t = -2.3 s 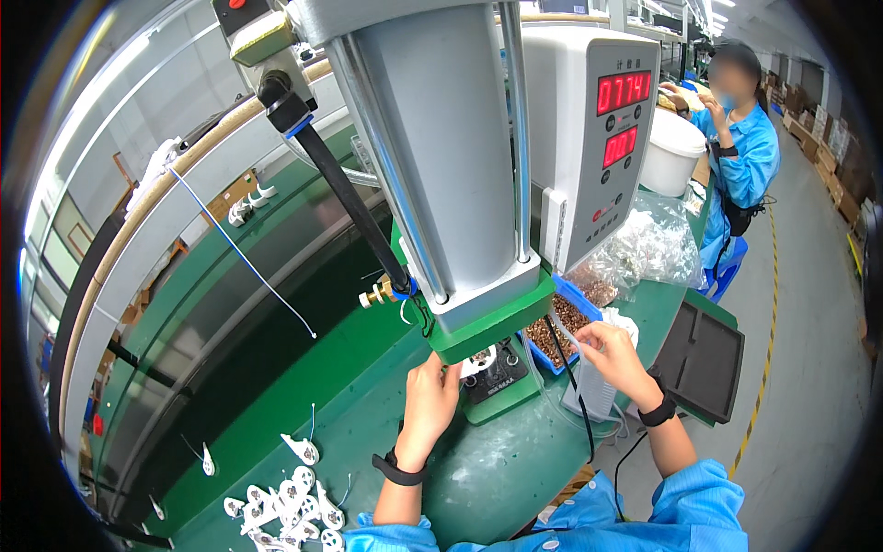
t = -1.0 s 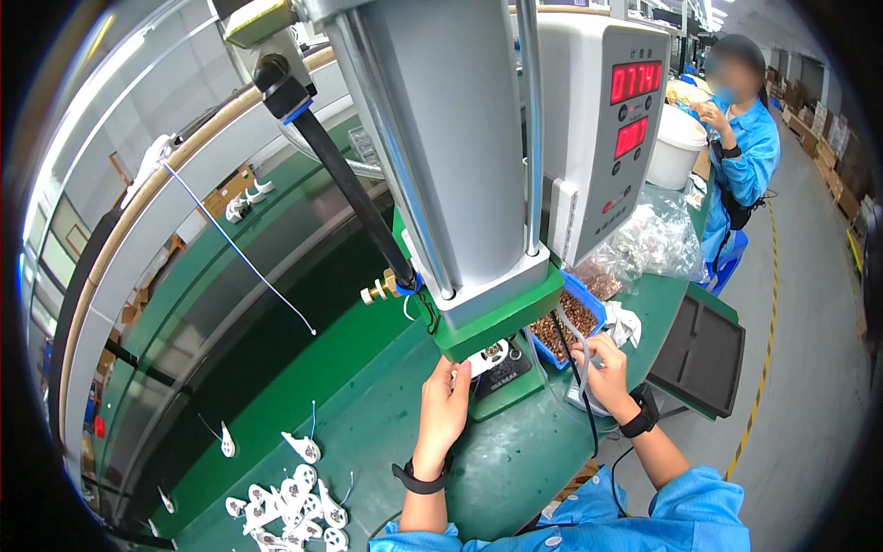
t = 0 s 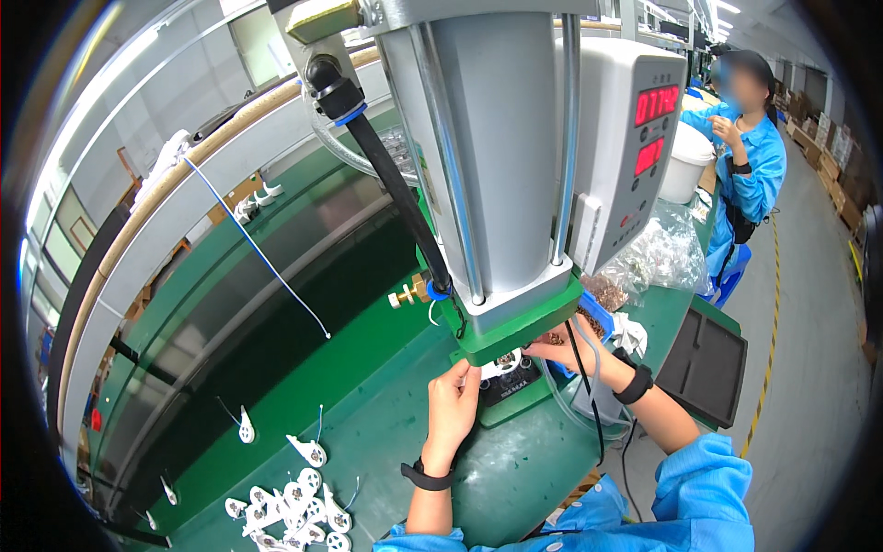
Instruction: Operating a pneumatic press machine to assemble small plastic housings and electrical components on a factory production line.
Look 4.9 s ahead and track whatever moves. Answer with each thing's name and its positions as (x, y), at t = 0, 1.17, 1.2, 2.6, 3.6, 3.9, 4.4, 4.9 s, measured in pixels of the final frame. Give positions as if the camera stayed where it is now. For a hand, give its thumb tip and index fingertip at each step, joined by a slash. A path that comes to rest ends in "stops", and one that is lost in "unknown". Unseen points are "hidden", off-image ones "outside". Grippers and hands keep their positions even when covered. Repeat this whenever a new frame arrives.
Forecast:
white plastic housing with wire: (498, 364) (502, 368) (501, 367) (369, 305) (369, 305) hidden hidden hidden
white plastic housing with wire: (246, 428) (246, 428) (246, 428) hidden (490, 366) (506, 360) (501, 363) (487, 369)
left hand: (477, 366)/(479, 356) (478, 364)/(478, 363) (477, 364)/(477, 362) (309, 365)/(312, 353) (477, 368)/(460, 354) (513, 365)/(485, 336) (515, 374)/(480, 356) (488, 375)/(474, 362)
right hand: (527, 350)/(525, 338) (587, 368)/(587, 349) (589, 368)/(589, 350) (608, 345)/(607, 337) (592, 374)/(590, 368) (606, 378)/(604, 373) (590, 374)/(591, 367) (590, 348)/(586, 341)

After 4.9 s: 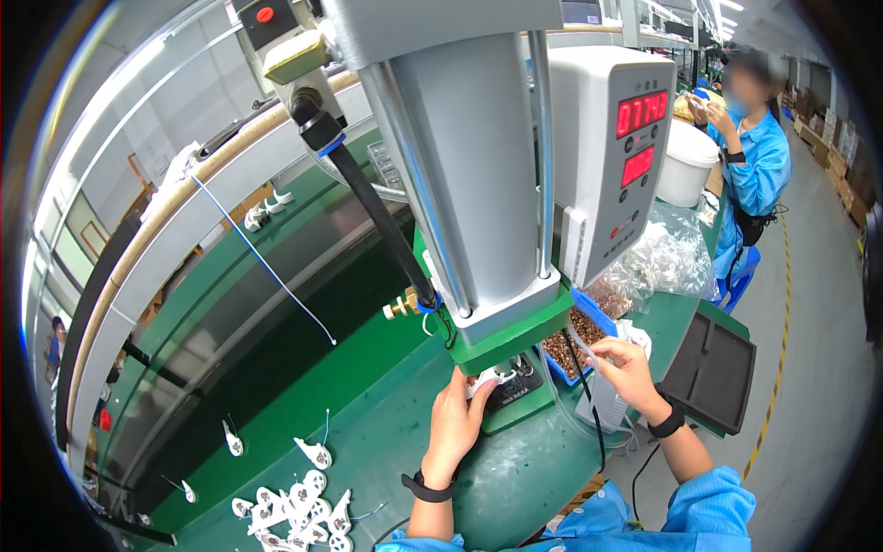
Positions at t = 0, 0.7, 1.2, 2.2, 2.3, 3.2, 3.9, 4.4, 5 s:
white plastic housing with wire: (487, 378) (494, 375) (504, 373) (505, 367) (500, 366) (427, 317) (427, 317) hidden hidden
white plastic housing with wire: (316, 454) (316, 454) (316, 454) (316, 454) (316, 454) (349, 425) (499, 366) (505, 370) (498, 374)
left hand: (490, 383)/(477, 370) (490, 379)/(479, 379) (487, 377)/(481, 373) (483, 372)/(482, 373) (475, 366)/(478, 366) (341, 421)/(332, 420) (480, 364)/(475, 376) (488, 366)/(479, 377) (480, 369)/(474, 371)
right hand: (592, 357)/(588, 350) (516, 365)/(511, 358) (587, 342)/(584, 321) (557, 337)/(556, 328) (556, 335)/(558, 327) (596, 360)/(591, 351) (617, 369)/(616, 363) (601, 367)/(602, 362) (594, 366)/(592, 357)

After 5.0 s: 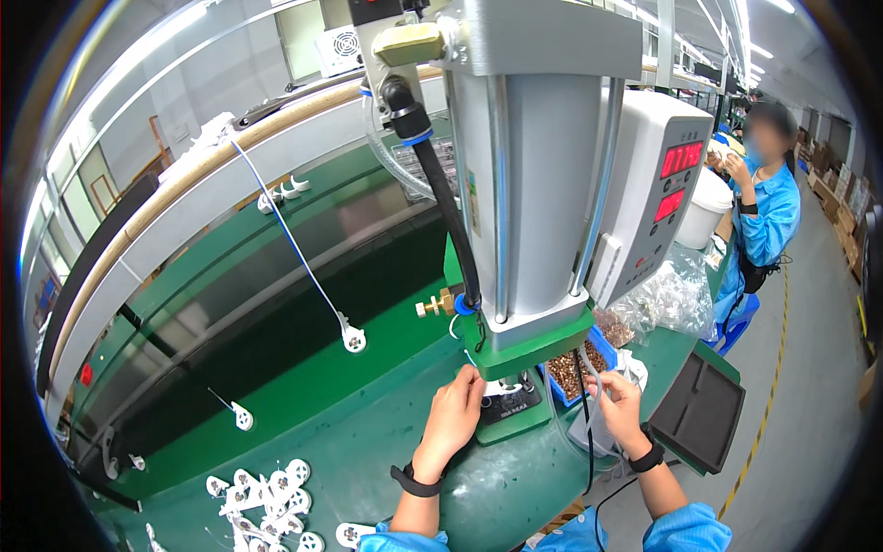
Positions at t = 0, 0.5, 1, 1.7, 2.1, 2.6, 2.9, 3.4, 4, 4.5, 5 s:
white plastic housing with wire: (501, 386) (502, 387) (500, 388) (502, 388) (503, 387) (504, 389) (371, 327) (395, 318) (423, 308) stops
white plastic housing with wire: (352, 335) (352, 335) (352, 335) (352, 335) (352, 335) hidden hidden hidden (423, 373) (386, 430) (386, 430)
white plastic housing with wire: (241, 415) (241, 415) (241, 415) (241, 415) (241, 415) (241, 415) (241, 415) (241, 415) (241, 415) (376, 344) (351, 390)
left hand: (483, 380)/(476, 382) (486, 379)/(481, 383) (487, 379)/(484, 381) (484, 382)/(480, 382) (484, 383)/(480, 384) (480, 389)/(476, 390) (373, 338)/(378, 337) (434, 365)/(435, 359) (424, 378)/(419, 370) (383, 342)/(388, 327) (380, 373)/(371, 360)
right hand: (591, 390)/(590, 381) (533, 379)/(531, 368) (516, 385)/(511, 374) (598, 393)/(598, 373) (572, 373)/(573, 359) (558, 377)/(560, 368) (561, 376)/(568, 363) (554, 387)/(556, 374) (579, 385)/(578, 376) (576, 396)/(578, 386) (600, 396)/(597, 389)

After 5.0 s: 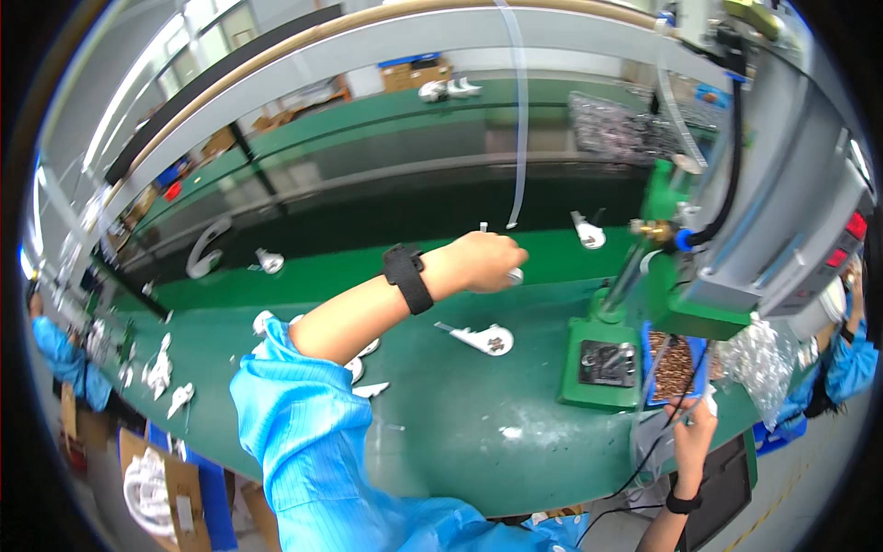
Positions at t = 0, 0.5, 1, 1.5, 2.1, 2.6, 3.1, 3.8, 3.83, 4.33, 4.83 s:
white plastic housing with wire: (512, 275) (442, 355) (412, 377) stops
white plastic housing with wire: (269, 261) (269, 261) (269, 261) (269, 261) (269, 261) (269, 261) (359, 250) (608, 293) (629, 312) (678, 338) (658, 332)
left hand: (507, 282)/(505, 266) (435, 368)/(438, 351) (392, 400)/(403, 384) (305, 441)/(304, 424) (322, 466)/(316, 441) (364, 416)/(363, 382) (366, 252)/(368, 234) (569, 343)/(574, 287) (583, 350)/(586, 298) (627, 367)/(620, 335) (629, 369)/(620, 334)
right hand: (674, 415)/(677, 407) (673, 425)/(677, 418) (676, 423)/(680, 415) (732, 413)/(735, 402) (737, 407)/(742, 396) (719, 439)/(720, 432) (713, 462)/(715, 459) (681, 457)/(688, 454) (680, 458)/(687, 455) (686, 472)/(693, 470) (683, 457)/(691, 453)

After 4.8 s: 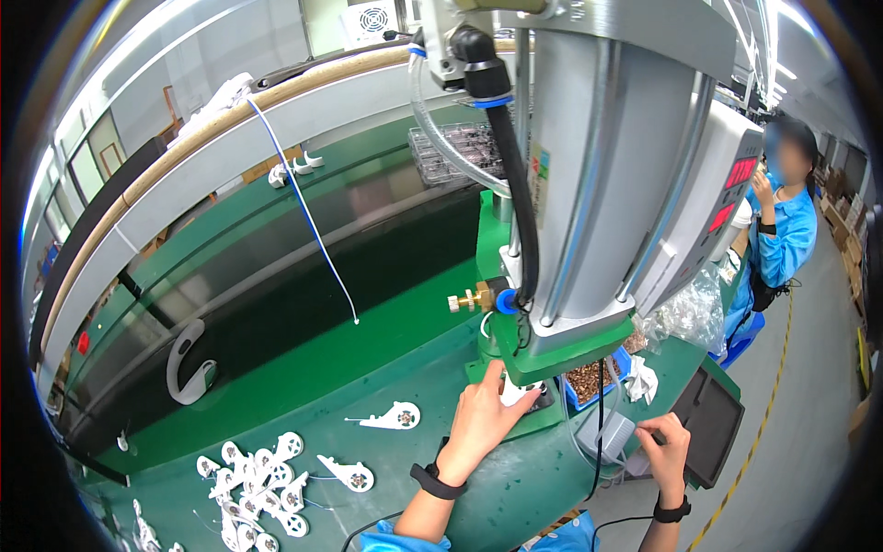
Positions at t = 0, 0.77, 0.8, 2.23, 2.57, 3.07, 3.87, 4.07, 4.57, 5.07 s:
white plastic housing with wire: (397, 417) (397, 417) (397, 417) (397, 417) (397, 417) (397, 417) (397, 417) (403, 416) (520, 388) (520, 389)
white plastic housing with wire: (516, 392) (500, 388) (501, 387) (502, 384) (506, 379) (506, 385) (430, 312) (452, 320) stops
left hand: (535, 394)/(511, 366) (500, 379)/(497, 376) (501, 379)/(499, 375) (495, 387)/(490, 386) (493, 389)/(487, 385) (491, 393)/(488, 382) (410, 333)/(400, 323) (390, 402)/(370, 386) (497, 384)/(493, 388) (494, 386)/(490, 391)
right hand: (638, 433)/(643, 426) (617, 386)/(617, 383) (619, 385)/(619, 381) (573, 373)/(573, 357) (606, 401)/(613, 383) (601, 383)/(605, 370) (580, 363)/(586, 354) (588, 367)/(591, 360) (607, 403)/(610, 398) (600, 413)/(604, 409)

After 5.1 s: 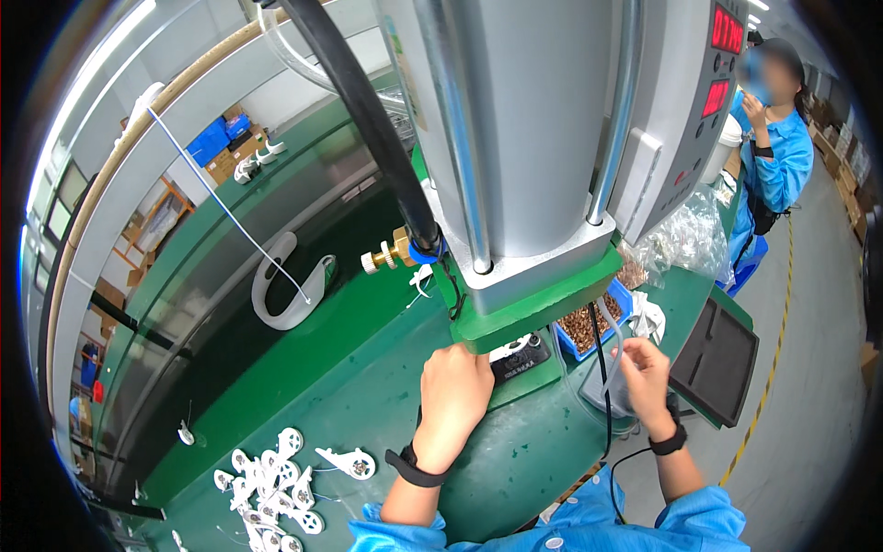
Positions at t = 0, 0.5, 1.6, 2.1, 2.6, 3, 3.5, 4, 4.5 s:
white plastic housing with wire: (508, 346) (505, 354) (508, 339) (525, 333) (520, 328) (536, 320) (386, 248) (368, 253) (368, 253)
white plastic housing with wire: (185, 433) (185, 433) (185, 433) (185, 433) (185, 433) (185, 433) (185, 433) (241, 384) (267, 362)
left hand: (479, 346)/(477, 351) (479, 351)/(477, 345) (483, 344)/(485, 338) (489, 343)/(483, 343) (485, 340)/(478, 334) (489, 341)/(487, 331) (372, 270)/(347, 269) (264, 373)/(259, 364) (276, 366)/(267, 360)
right hand: (607, 359)/(611, 355) (614, 348)/(615, 343) (526, 339)/(517, 319) (618, 349)/(619, 323) (593, 317)/(594, 294) (584, 314)/(579, 299) (591, 309)/(594, 304) (622, 336)/(626, 329) (629, 352)/(629, 343)

